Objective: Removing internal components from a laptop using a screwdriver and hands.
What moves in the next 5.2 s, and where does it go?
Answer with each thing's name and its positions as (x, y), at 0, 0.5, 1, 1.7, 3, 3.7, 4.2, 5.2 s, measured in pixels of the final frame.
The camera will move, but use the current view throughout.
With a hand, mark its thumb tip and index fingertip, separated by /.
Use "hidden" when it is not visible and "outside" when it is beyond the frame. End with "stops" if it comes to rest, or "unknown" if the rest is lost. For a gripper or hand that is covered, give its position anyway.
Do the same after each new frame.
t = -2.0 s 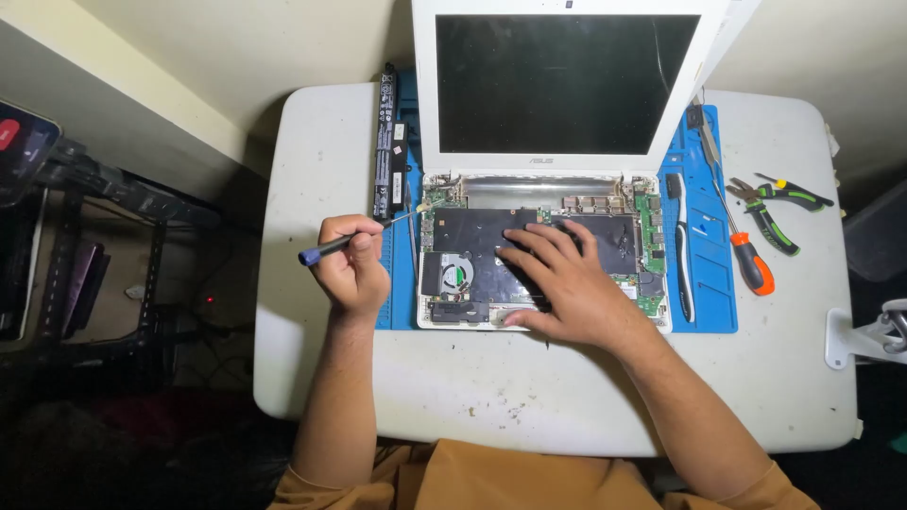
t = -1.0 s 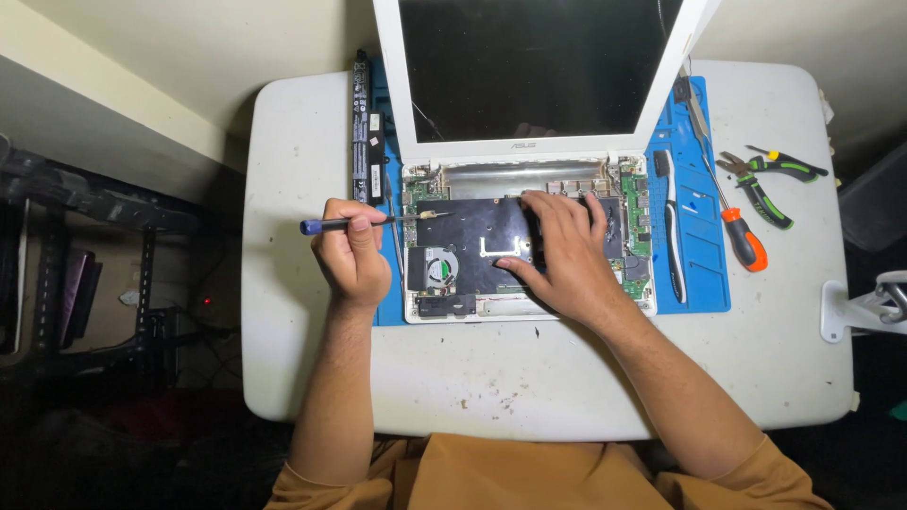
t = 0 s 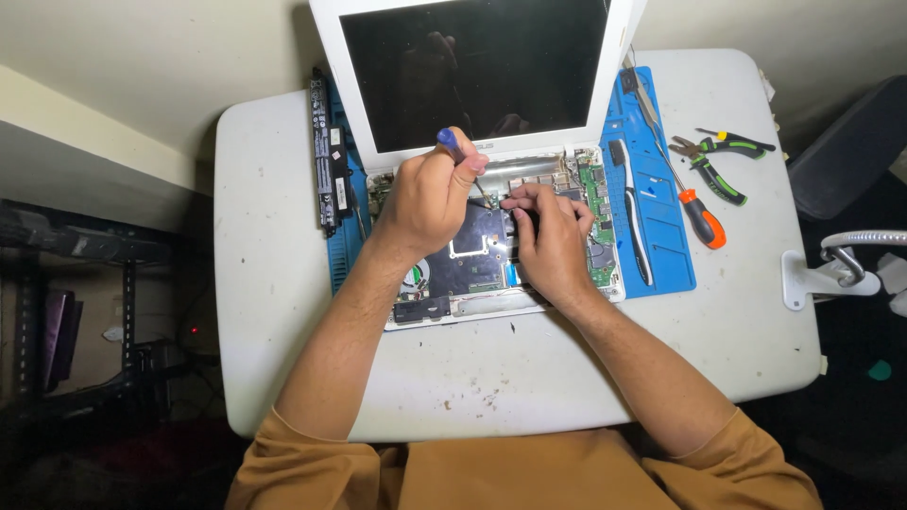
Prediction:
blue-capped precision screwdriver: (466, 167) (477, 158) (511, 163) stops
left hand: (484, 149)/(479, 174) (496, 143)/(488, 173) (531, 165)/(521, 175) (533, 166)/(555, 133) (521, 168)/(538, 127) (524, 173)/(528, 124) stops
right hand: (519, 212)/(515, 196) (518, 212)/(513, 197) (506, 218)/(505, 202) (499, 225)/(502, 206) stops

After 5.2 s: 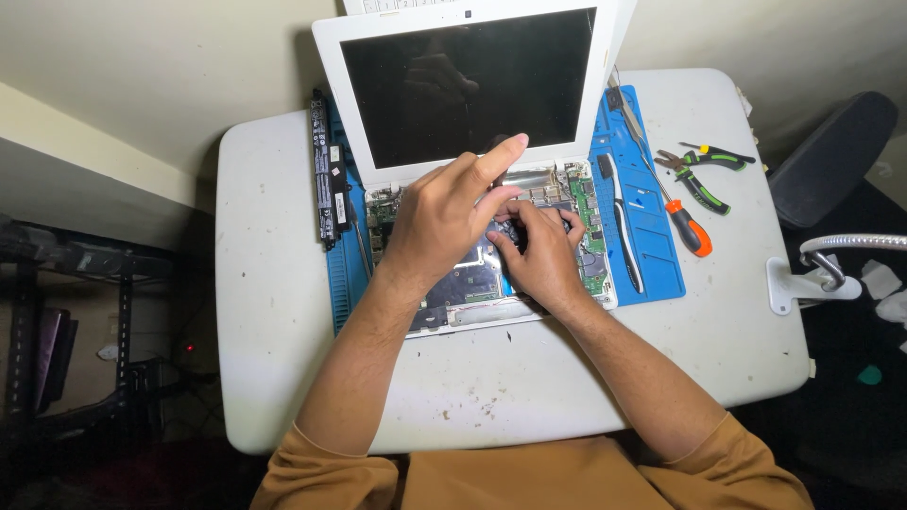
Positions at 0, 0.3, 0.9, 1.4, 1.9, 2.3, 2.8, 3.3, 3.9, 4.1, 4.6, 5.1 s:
blue-capped precision screwdriver: (500, 180) (504, 178) (500, 176) (435, 193) (408, 198) (420, 207) (433, 213) (335, 194) (348, 195) (371, 188) (385, 183) (387, 177)
left hand: (514, 192)/(518, 142) (512, 189)/(534, 142) (505, 186)/(521, 140) (441, 184)/(395, 139) (395, 185)/(339, 160) (410, 189)/(362, 171) (427, 197)/(380, 175) (323, 185)/(280, 158) (341, 189)/(313, 158) (371, 188)/(365, 150) (400, 184)/(387, 143) (400, 179)/(394, 135)
right hand: (491, 237)/(500, 218) (493, 240)/(500, 217) (490, 237)/(498, 216) (491, 235)/(497, 214) (494, 224)/(495, 225) (484, 234)/(491, 233) (481, 236)/(486, 232) (471, 250)/(479, 214) stops

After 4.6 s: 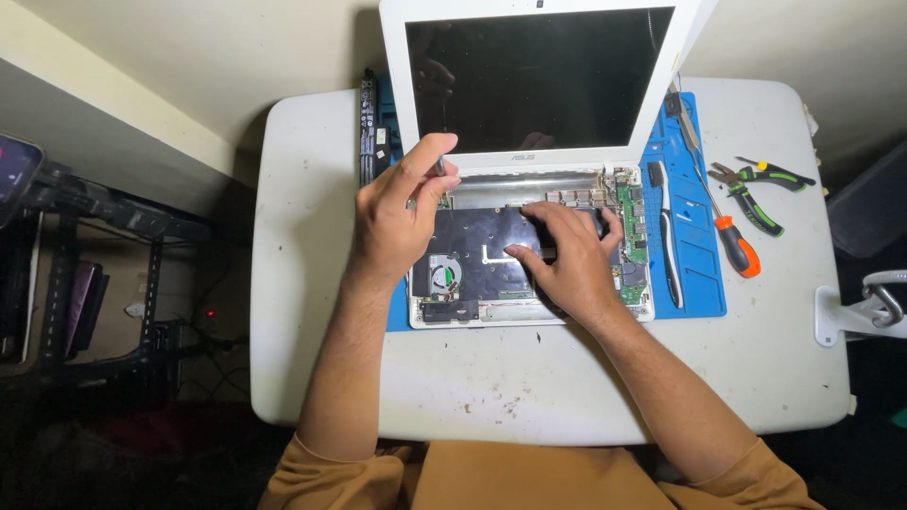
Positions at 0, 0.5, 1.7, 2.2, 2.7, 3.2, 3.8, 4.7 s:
blue-capped precision screwdriver: (441, 171) (444, 165) (432, 168) (427, 175) (433, 170) (434, 167) (408, 182) (468, 207)
left hand: (454, 174)/(449, 131) (456, 169)/(458, 123) (461, 166)/(432, 121) (459, 172)/(428, 127) (461, 168)/(439, 120) (453, 173)/(435, 123) (396, 155)/(330, 126) (477, 186)/(420, 156)
right hand: (511, 250)/(523, 210) (511, 251)/(524, 211) (511, 249)/(525, 209) (510, 249)/(524, 210) (512, 252)/(526, 213) (510, 251)/(525, 212) (511, 244)/(522, 217) (515, 249)/(523, 248)

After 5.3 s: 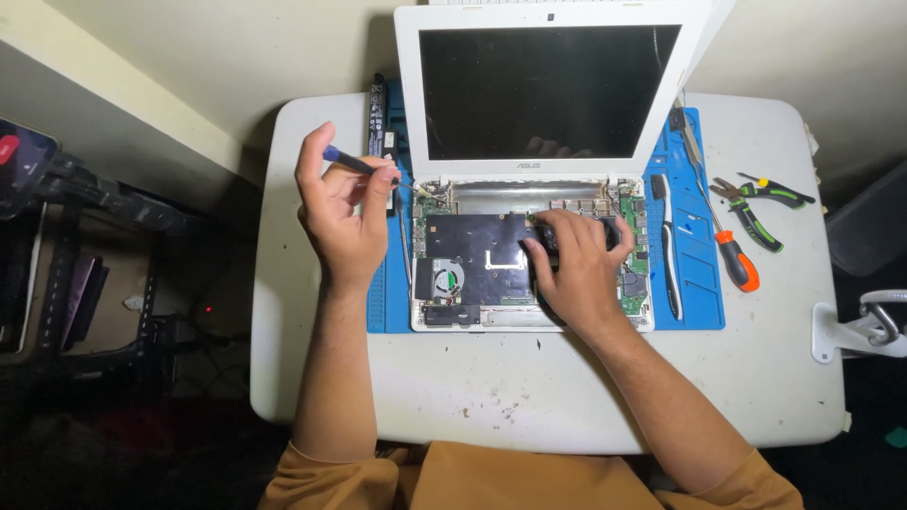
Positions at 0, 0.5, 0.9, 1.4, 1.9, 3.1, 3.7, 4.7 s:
blue-capped precision screwdriver: (380, 174) (386, 175) (390, 173) (399, 168) (424, 158) (410, 147) (418, 153) (417, 160)
left hand: (387, 166)/(325, 129) (386, 172)/(359, 137) (385, 168)/(363, 135) (390, 165)/(384, 128) (428, 160)/(433, 122) (422, 133)/(405, 110) (439, 136)/(412, 109) (438, 135)/(416, 108)
right hand: (528, 241)/(539, 217) (521, 245)/(535, 216) (521, 248)/(534, 216) (520, 247)/(534, 215) (518, 248)/(534, 217) (541, 236)/(536, 217) stops

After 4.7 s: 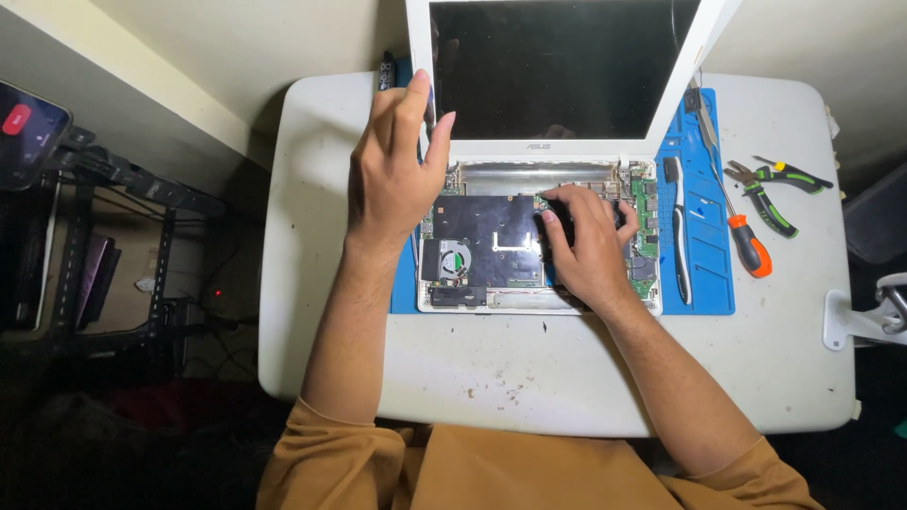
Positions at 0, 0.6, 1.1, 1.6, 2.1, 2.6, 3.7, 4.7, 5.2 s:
blue-capped precision screwdriver: (424, 135) (422, 120) (421, 121) (425, 119) (394, 136) (433, 164) (471, 186) (483, 210) (490, 216)
left hand: (446, 109)/(423, 79) (419, 125)/(409, 79) (415, 127)/(404, 78) (427, 124)/(413, 84) (392, 115)/(334, 83) (405, 138)/(350, 116) (452, 156)/(400, 129) (475, 202)/(466, 160) (485, 214)/(485, 177)
right hand: (549, 215)/(545, 199) (548, 213)/(544, 199) (548, 214)/(546, 199) (548, 213)/(546, 199) (544, 214)/(548, 195) (530, 227)/(540, 208) stops

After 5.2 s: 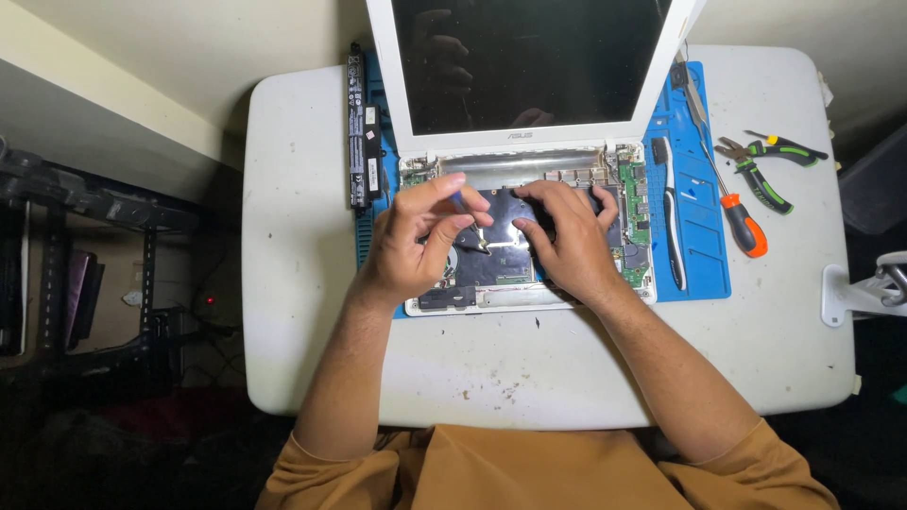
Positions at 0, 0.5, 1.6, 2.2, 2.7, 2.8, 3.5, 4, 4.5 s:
blue-capped precision screwdriver: (469, 217) hidden (489, 240) (487, 237) (494, 238) (492, 239) (483, 243) (476, 248) (468, 249)
left hand: (465, 215)/(461, 176) (512, 243)/(543, 229) (507, 237)/(502, 218) (499, 239)/(507, 212) (502, 240)/(519, 214) (509, 243)/(524, 224) (490, 242)/(505, 218) (505, 258)/(501, 225) (475, 254)/(472, 221)
right hand: (518, 221)/(518, 194) (523, 217)/(518, 196) (524, 212)/(523, 197) (542, 210)/(522, 205) (542, 211)/(521, 205) (541, 210)/(522, 204) (538, 211)/(521, 209) stops

